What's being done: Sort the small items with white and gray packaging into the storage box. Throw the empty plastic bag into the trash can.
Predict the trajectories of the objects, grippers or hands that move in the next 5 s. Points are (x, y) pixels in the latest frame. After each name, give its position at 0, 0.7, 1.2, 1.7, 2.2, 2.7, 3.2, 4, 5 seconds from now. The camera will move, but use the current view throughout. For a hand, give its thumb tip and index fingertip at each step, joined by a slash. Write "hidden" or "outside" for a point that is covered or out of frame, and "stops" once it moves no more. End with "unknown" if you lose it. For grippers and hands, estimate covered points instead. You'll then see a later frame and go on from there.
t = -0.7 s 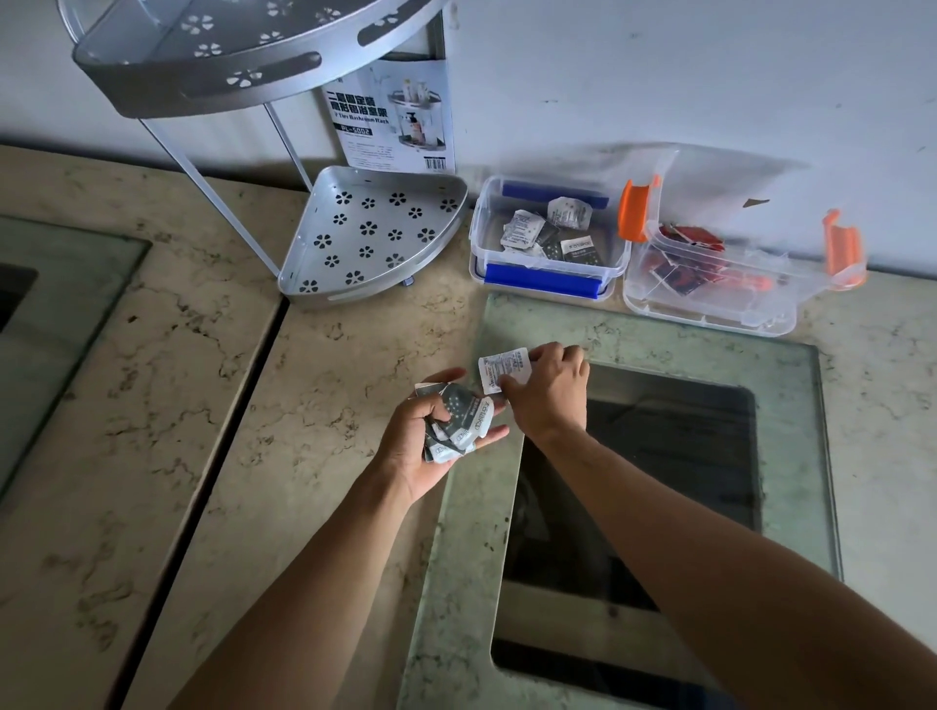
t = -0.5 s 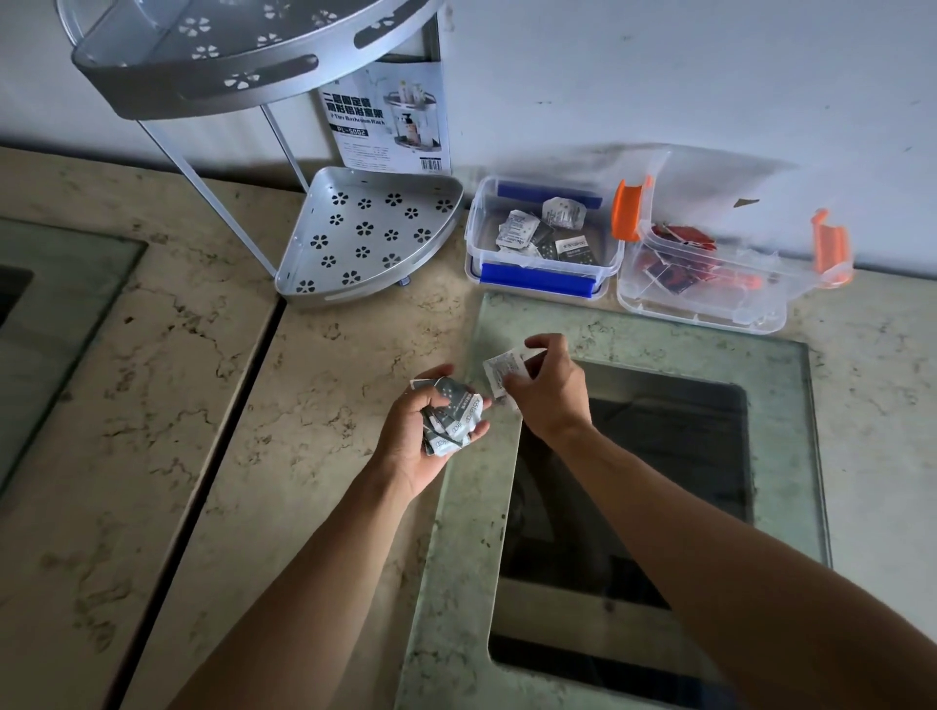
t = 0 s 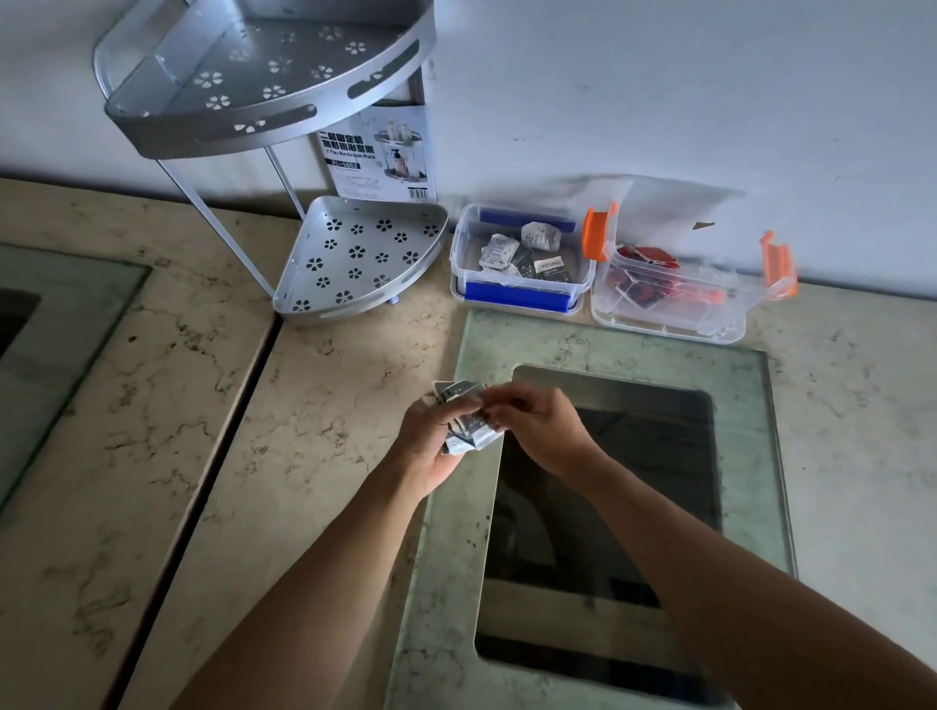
bunch of white and gray packets: (466, 417) (507, 262) (512, 250) (529, 237) (566, 292) (566, 292) (566, 292) hidden hidden
left hand: (488, 405)/(488, 390) (508, 257)/(503, 253) (514, 192)/(513, 218) (507, 217)/(505, 246) (543, 399)/(501, 354) (714, 296)/(623, 188) (771, 500)/(696, 417) outside outside
right hand: (497, 405)/(488, 394) (514, 253)/(510, 267) (519, 229)/(518, 238) (546, 260)/(547, 235) (672, 412)/(692, 359) outside outside outside outside

